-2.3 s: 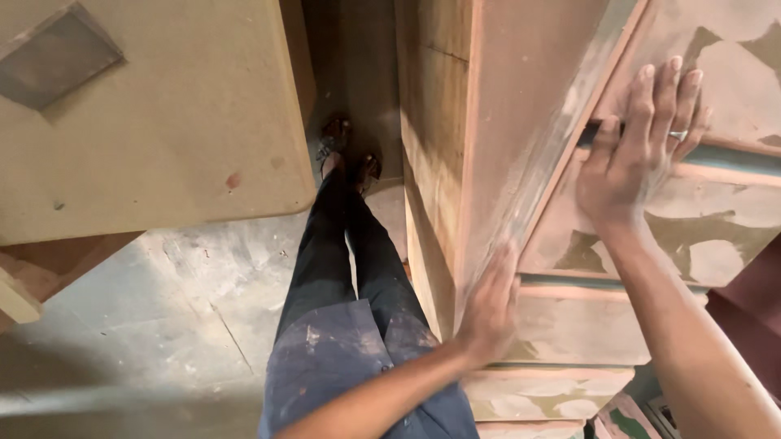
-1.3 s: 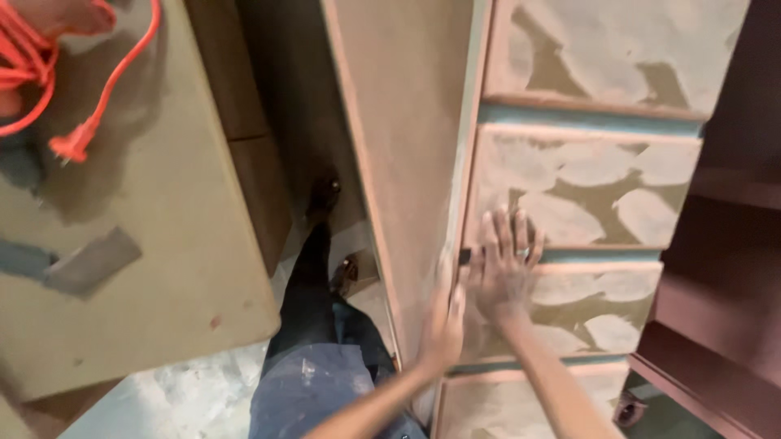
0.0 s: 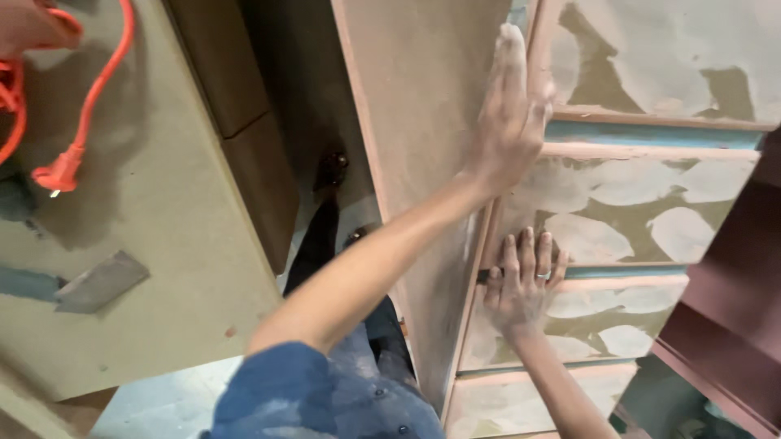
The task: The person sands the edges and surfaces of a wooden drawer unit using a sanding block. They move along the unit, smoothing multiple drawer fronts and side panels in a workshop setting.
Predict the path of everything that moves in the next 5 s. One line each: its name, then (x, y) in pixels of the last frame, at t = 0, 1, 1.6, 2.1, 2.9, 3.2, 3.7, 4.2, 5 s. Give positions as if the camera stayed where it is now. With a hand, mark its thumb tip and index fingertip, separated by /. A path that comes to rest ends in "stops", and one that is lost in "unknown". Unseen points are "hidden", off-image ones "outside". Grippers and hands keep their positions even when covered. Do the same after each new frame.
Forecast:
small grey sanding block: (517, 17) hidden outside (507, 54) (503, 60) hidden hidden hidden hidden
left hand: (531, 118)/(501, 68) (502, 221)/(487, 180) (550, 39)/outside (524, 127)/(495, 79) (529, 157)/(493, 101) (520, 210)/(479, 152) (526, 201)/(503, 151) (510, 252)/(475, 197) (488, 311)/(465, 256)
right hand: (493, 266)/(510, 236) (492, 263)/(506, 232) (495, 267)/(510, 236) (536, 144)/(575, 99) (533, 138)/(571, 93) (528, 139)/(574, 90) (528, 142)/(573, 92) (525, 138)/(573, 89) (532, 141)/(574, 101)

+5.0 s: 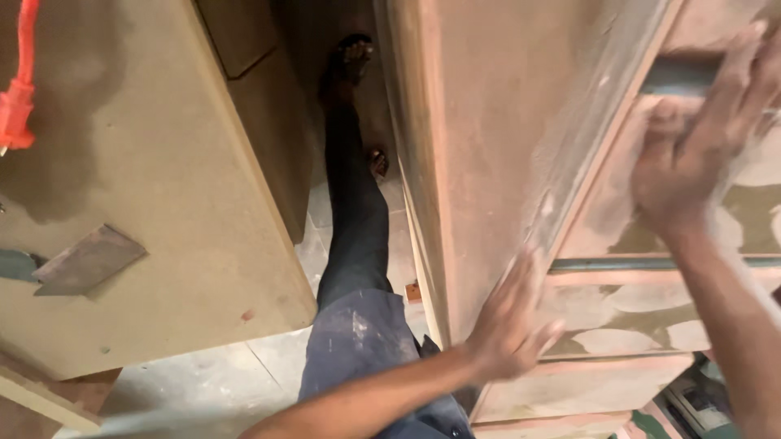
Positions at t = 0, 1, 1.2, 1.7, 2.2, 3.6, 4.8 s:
small grey sanding block: hidden hidden (571, 175) (665, 51) hidden hidden hidden
left hand: (563, 318)/(537, 246) (561, 306)/(532, 240) (590, 265)/(553, 200) (654, 177)/(619, 105) (693, 76)/outside outside unknown
right hand: (673, 98)/(753, 38) (682, 112)/(686, 94) (678, 101)/(683, 84) (687, 95)/(747, 35) (676, 99)/(762, 24) outside outside

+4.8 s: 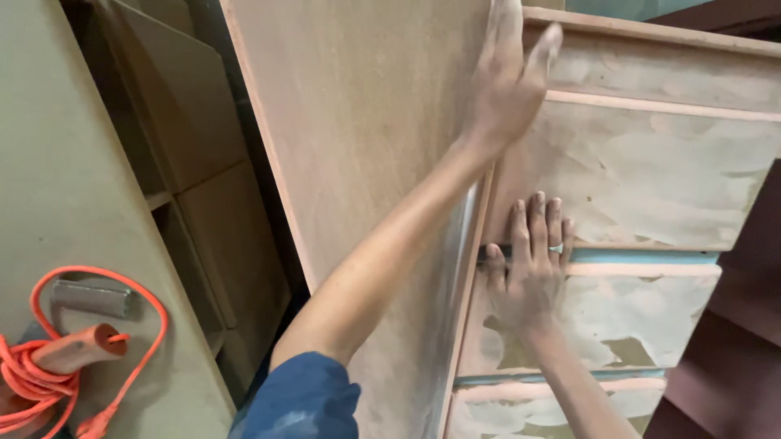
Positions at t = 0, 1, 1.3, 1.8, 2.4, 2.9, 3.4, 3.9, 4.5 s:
small grey sanding block: hidden hidden hidden hidden hidden (488, 92) (488, 108) (491, 94) hidden
left hand: (545, 76)/(529, 20) (526, 125)/(503, 61) (501, 241)/(482, 198) (514, 156)/(491, 108) (524, 100)/(494, 48) (519, 123)/(500, 79) (508, 146)/(499, 103) (503, 133)/(503, 93) (529, 85)/(533, 51)

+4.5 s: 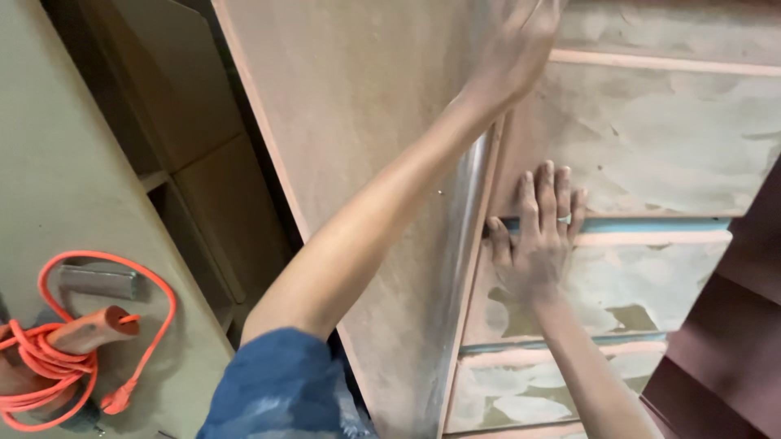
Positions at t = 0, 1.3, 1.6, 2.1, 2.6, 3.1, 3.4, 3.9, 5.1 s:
small grey sanding block: hidden hidden (525, 95) (527, 46) (536, 4) (524, 12) (521, 28) outside outside
left hand: (545, 42)/(551, 2) (564, 72)/(551, 15) (505, 175)/(531, 122) (462, 72)/(537, 51) outside (445, 26)/outside (448, 13)/outside outside outside
right hand: (499, 217)/(530, 177) (527, 208)/(544, 173) stops

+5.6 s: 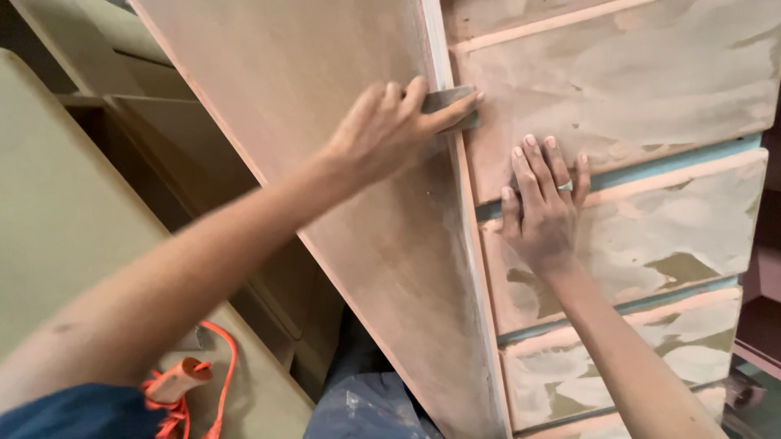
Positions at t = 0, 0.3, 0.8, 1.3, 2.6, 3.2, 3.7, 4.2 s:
small grey sanding block: (451, 107) (452, 137) (440, 98) (452, 157) (458, 155) (460, 229) (451, 145) hidden
left hand: (408, 110)/(470, 76) (407, 139)/(469, 109) (409, 116)/(469, 86) (421, 159)/(475, 136) (424, 169)/(472, 136) (422, 204)/(483, 192) (418, 168)/(471, 130) (409, 56)/(435, 24)

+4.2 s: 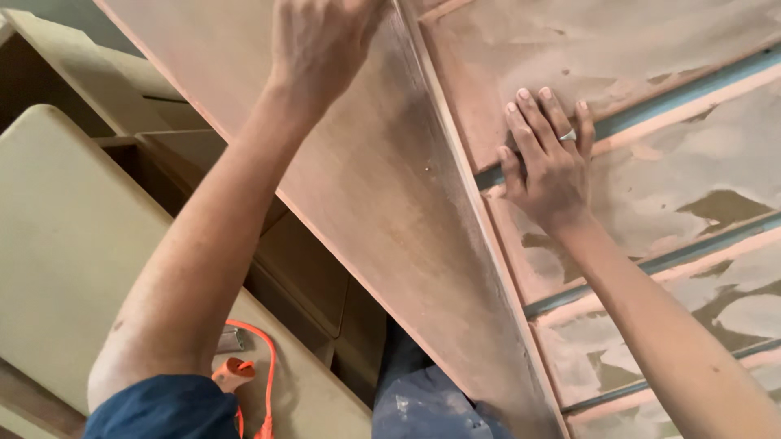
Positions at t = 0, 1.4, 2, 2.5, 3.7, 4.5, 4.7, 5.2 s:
small grey sanding block: hidden (505, 274) (484, 211) (487, 254) (460, 198) (516, 310) (476, 202) (487, 254)
left hand: (380, 33)/outside (461, 257)/(522, 245) (442, 224)/(502, 200) (478, 274)/(509, 247) (430, 207)/(469, 185) (481, 306)/(531, 306) (469, 253)/(498, 225) (492, 304)/(512, 277)
right hand: (506, 147)/(511, 109) (589, 281)/(601, 252) stops

